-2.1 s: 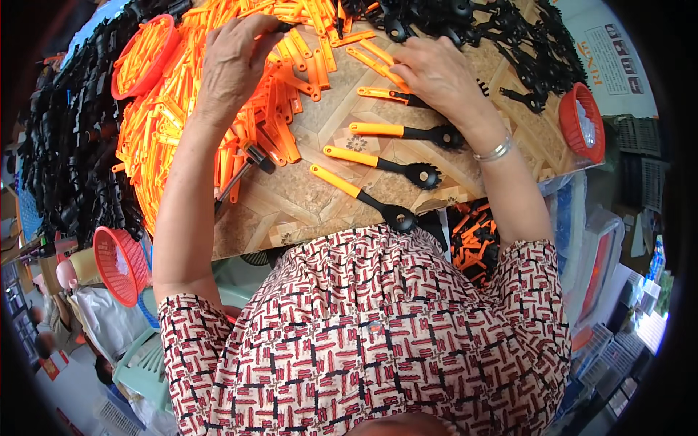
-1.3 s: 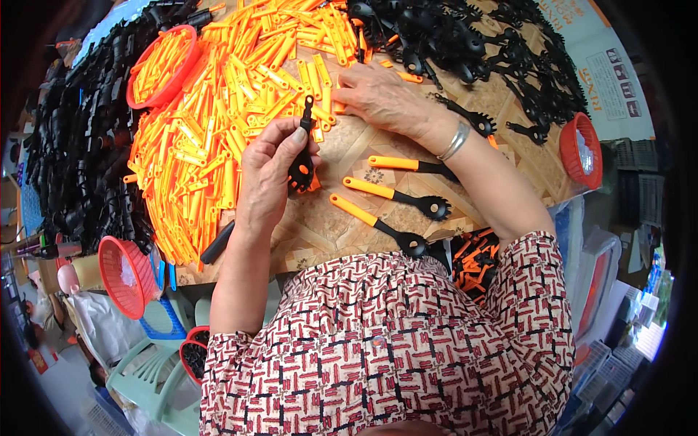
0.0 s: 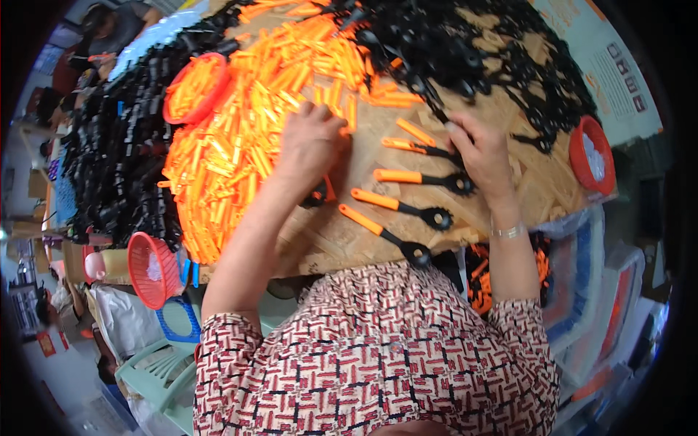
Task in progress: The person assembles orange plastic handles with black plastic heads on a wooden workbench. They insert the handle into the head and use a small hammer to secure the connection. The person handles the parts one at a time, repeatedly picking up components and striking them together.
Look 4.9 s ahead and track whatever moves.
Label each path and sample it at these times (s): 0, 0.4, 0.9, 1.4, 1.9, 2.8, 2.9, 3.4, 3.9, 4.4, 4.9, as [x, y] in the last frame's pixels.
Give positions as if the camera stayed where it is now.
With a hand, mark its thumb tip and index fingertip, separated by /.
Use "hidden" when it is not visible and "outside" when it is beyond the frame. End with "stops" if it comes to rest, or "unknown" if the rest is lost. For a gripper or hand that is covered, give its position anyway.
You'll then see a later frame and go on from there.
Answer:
black pasta server head: [447, 122] [443, 147] [437, 154] [468, 159] [566, 403] [407, 176] [407, 189] [393, 196] [385, 196] [384, 188] [391, 198]
orange handle half: hidden hidden hidden [362, 134] [367, 134] [351, 152] [345, 155] [348, 175] [344, 183] [334, 169] [351, 185]
left hand: [337, 138]/[340, 128] [376, 152]/[370, 142] [379, 146]/[388, 133] [353, 124]/[354, 118] [363, 136]/[359, 129] [349, 159]/[355, 143] [344, 164]/[351, 147] [345, 180]/[353, 169] [345, 190]/[353, 177] [333, 178]/[335, 167] [352, 190]/[357, 179]
right hand: [452, 126]/[449, 120] [444, 146]/[437, 140] [435, 149]/[429, 148] [470, 146]/[462, 147] [580, 413]/outside [400, 161]/[386, 157] [392, 166]/[380, 163] [380, 184]/[368, 185] [374, 190]/[366, 192] [379, 187]/[370, 186] [378, 191]/[369, 198]

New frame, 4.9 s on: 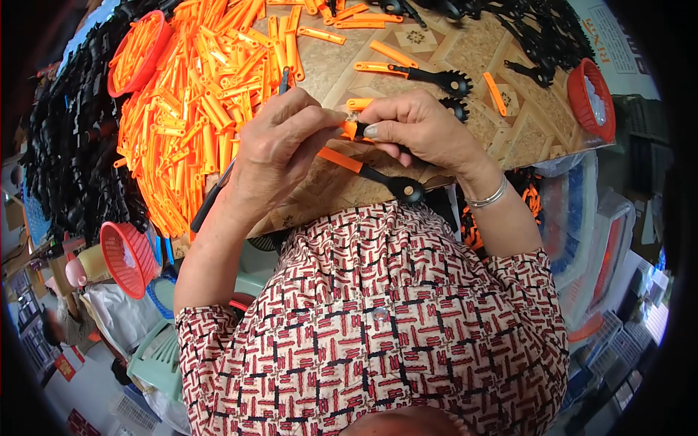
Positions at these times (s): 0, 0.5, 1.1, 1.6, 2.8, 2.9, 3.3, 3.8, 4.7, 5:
small hammer with black grip: [225, 183] [225, 183] [225, 183] [225, 183] [225, 183] [225, 183] [225, 183] [225, 183] [306, 190] [296, 176]
black pasta server head: [384, 138] [376, 141] [443, 117] [398, 133] [382, 164] [384, 168] [373, 179] [404, 211] [389, 202] [387, 199]
orange handle half: [330, 125] [325, 128] [399, 80] [340, 130] [338, 158] [338, 163] [331, 170] [358, 189] [350, 152] [348, 152]
orange handle half: [322, 35] [322, 35] [327, 41] [337, 131] [337, 163] [337, 167] [328, 172] [354, 193] [349, 158] [348, 158]
left hand: [333, 132]/[338, 119] [324, 131]/[332, 113] [328, 41]/[327, 35] [340, 138]/[345, 116] [345, 165]/[354, 149] [344, 169]/[355, 154] [333, 200]/[350, 166] [349, 203]/[368, 183] [294, 209]/[302, 186] [284, 199]/[289, 172]
right hand: [366, 129]/[354, 138] [370, 136]/[363, 125] [427, 111]/[421, 91] [397, 137]/[384, 120] [383, 177]/[368, 152] [384, 182]/[370, 158] [379, 204]/[366, 177] [392, 210]/[394, 198] [369, 184]/[371, 194] [365, 182]/[368, 193]

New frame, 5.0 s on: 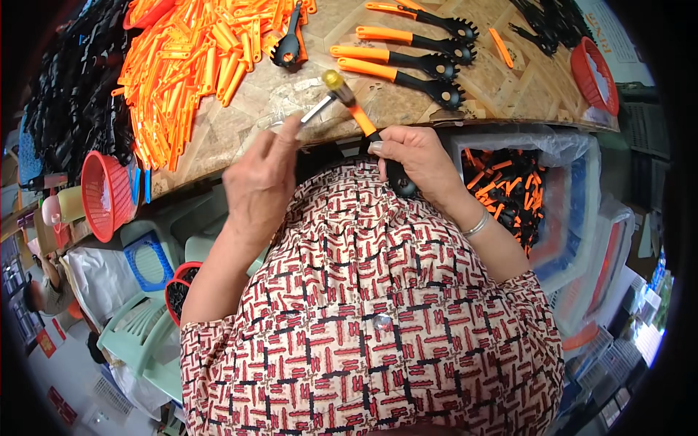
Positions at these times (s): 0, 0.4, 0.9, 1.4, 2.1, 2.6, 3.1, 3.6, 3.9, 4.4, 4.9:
small hammer with black grip: [297, 126] [280, 123] [276, 118] [326, 141] [324, 142] [273, 107] [329, 133] [306, 119] [343, 139] [269, 105] [293, 123]
black pasta server head: [394, 169] [421, 173] hidden hidden hidden hidden hidden hidden hidden hidden hidden
orange handle half: [357, 112] [373, 123] hidden hidden hidden hidden hidden hidden hidden hidden hidden
orange handle half: [357, 111] [373, 122] hidden hidden hidden hidden hidden hidden hidden hidden hidden
orange-handled black pasta server: [398, 77] [398, 77] [399, 74] [401, 140] [396, 135] hidden hidden hidden hidden hidden hidden
orange-handled black pasta server: [393, 58] [393, 58] [393, 58] [393, 58] [393, 58] [393, 57] [412, 143] [409, 136] [415, 137] hidden hidden
orange-handled black pasta server: [416, 40] [416, 40] [416, 40] [416, 40] [416, 40] [416, 40] [416, 40] [416, 40] [416, 40] [416, 40] [443, 86]
left hand: [278, 153]/[289, 120] [273, 149]/[270, 114] [278, 130]/[280, 107] [319, 156]/[326, 128] [309, 155]/[322, 129] [275, 118]/[274, 96] [320, 141]/[331, 119] [308, 124]/[313, 94] [331, 148]/[347, 123] [271, 116]/[271, 92] [294, 133]/[295, 112]
right hand: [372, 147]/[373, 160] [399, 155]/[399, 166] [419, 94]/[422, 77] [399, 156]/[407, 151] [390, 148]/[391, 145] [436, 80]/[435, 73] [411, 159]/[411, 158] [405, 152]/[399, 150] [411, 151]/[407, 147] [534, 154]/[538, 149] [442, 97]/[451, 98]

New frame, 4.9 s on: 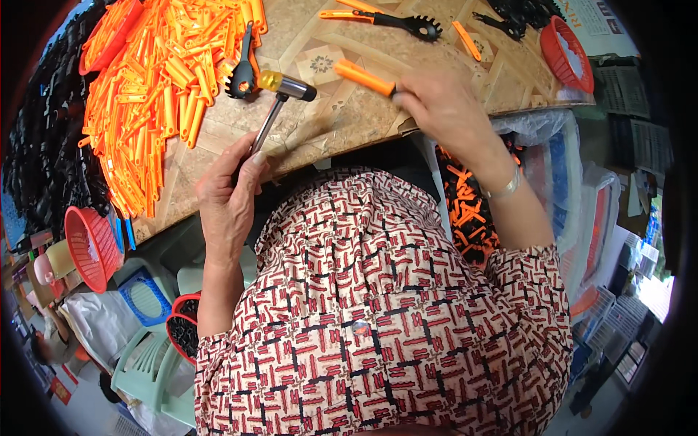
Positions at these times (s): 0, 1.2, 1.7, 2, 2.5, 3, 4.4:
small hammer with black grip: [257, 146] [244, 133] [264, 138] [304, 38] [342, 26] [345, 79] [336, 122]
black pasta server head: [243, 65] [243, 65] [243, 65] [245, 33] [278, 19] stops
black pasta server with orange half handle: [377, 19] [377, 19] [386, 52] [410, 99] [395, 127] [398, 131] [402, 140]
orange handle half: [359, 4] [359, 4] [359, 4] [359, 4] [372, 49] [384, 98] [387, 108]
left hand: [259, 157]/[258, 136] [249, 147]/[250, 125] [262, 153]/[256, 129] [329, 36]/[317, 32] [339, 28]/[342, 13] [382, 86]/[380, 81] [319, 138]/[345, 105]
right hand: [402, 96]/[411, 95] [508, 133]/[513, 129] [394, 60]/[400, 54] [415, 108]/[423, 112] [390, 143]/[392, 149] [387, 142]/[386, 157] [391, 135]/[387, 152]

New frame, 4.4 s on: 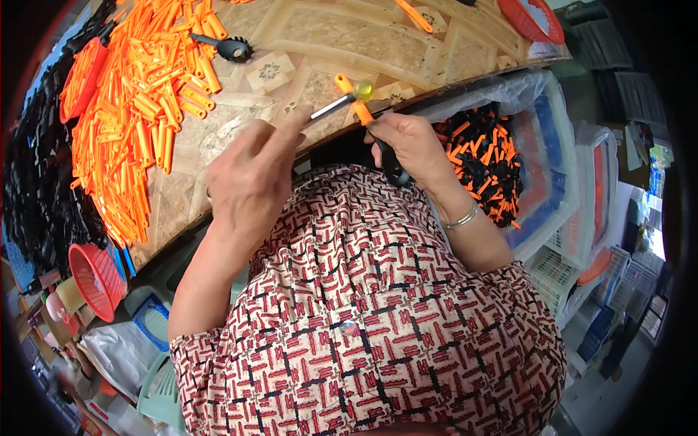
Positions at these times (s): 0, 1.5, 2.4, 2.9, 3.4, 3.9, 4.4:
small hammer with black grip: [303, 122] [247, 158] [259, 189] [246, 179] [226, 161] [161, 117] [118, 80]
pile of orange handle halves: [131, 109] [131, 109] [131, 109] [135, 78] [100, 94] [121, 103] [136, 66]
left hand: [290, 140]/[308, 104] [251, 165]/[244, 145] [269, 196]/[258, 175] [260, 190]/[245, 170] [240, 162]/[229, 152] [175, 116]/[169, 112] [126, 72]/[133, 76]
right hand: [367, 125]/[367, 142] outside unknown

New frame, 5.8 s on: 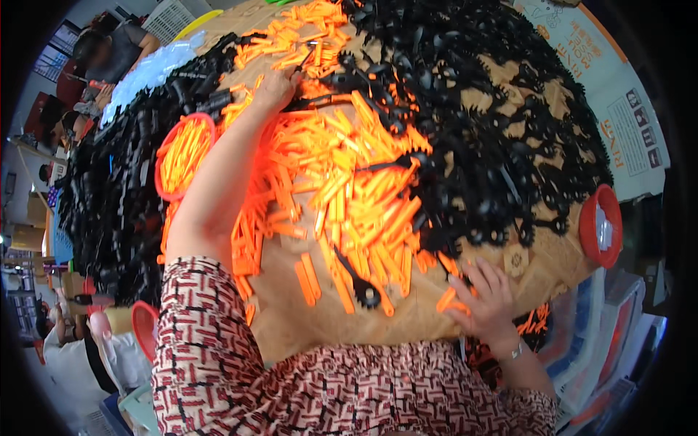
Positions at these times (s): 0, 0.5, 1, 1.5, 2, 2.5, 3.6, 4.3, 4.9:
small hammer with black grip: [297, 70] [334, 147] [304, 110] [255, 264] [252, 292] stops
black pasta server head: [359, 283] [359, 283] [359, 283] [359, 283] [359, 283] [370, 281] [338, 276] [408, 302] [408, 302]
black pasta server head: hidden hidden hidden hidden hidden hidden [383, 179] [415, 336] [405, 298]
pile of orange handle halves: [294, 174] [284, 219] [289, 178] [262, 253] stops
pile of black pasta server heads: [474, 142] [474, 142] [474, 142] [494, 175] [487, 201] [475, 265] stops
left hand: [300, 71]/[299, 69] [317, 152]/[328, 130] [310, 110]/[301, 101] [254, 276]/[246, 256] [318, 283]/[319, 265] [361, 269]/[376, 263] [337, 269]/[343, 247] [371, 276]/[373, 259] [312, 290]/[310, 274]
right hand: [446, 309]/[453, 280] [446, 297]/[453, 268] [446, 288]/[452, 260] [446, 237]/[450, 212] [462, 212]/[466, 189] [402, 232]/[416, 203] [385, 190]/[388, 169] [398, 332]/[393, 319] [405, 306]/[398, 293]

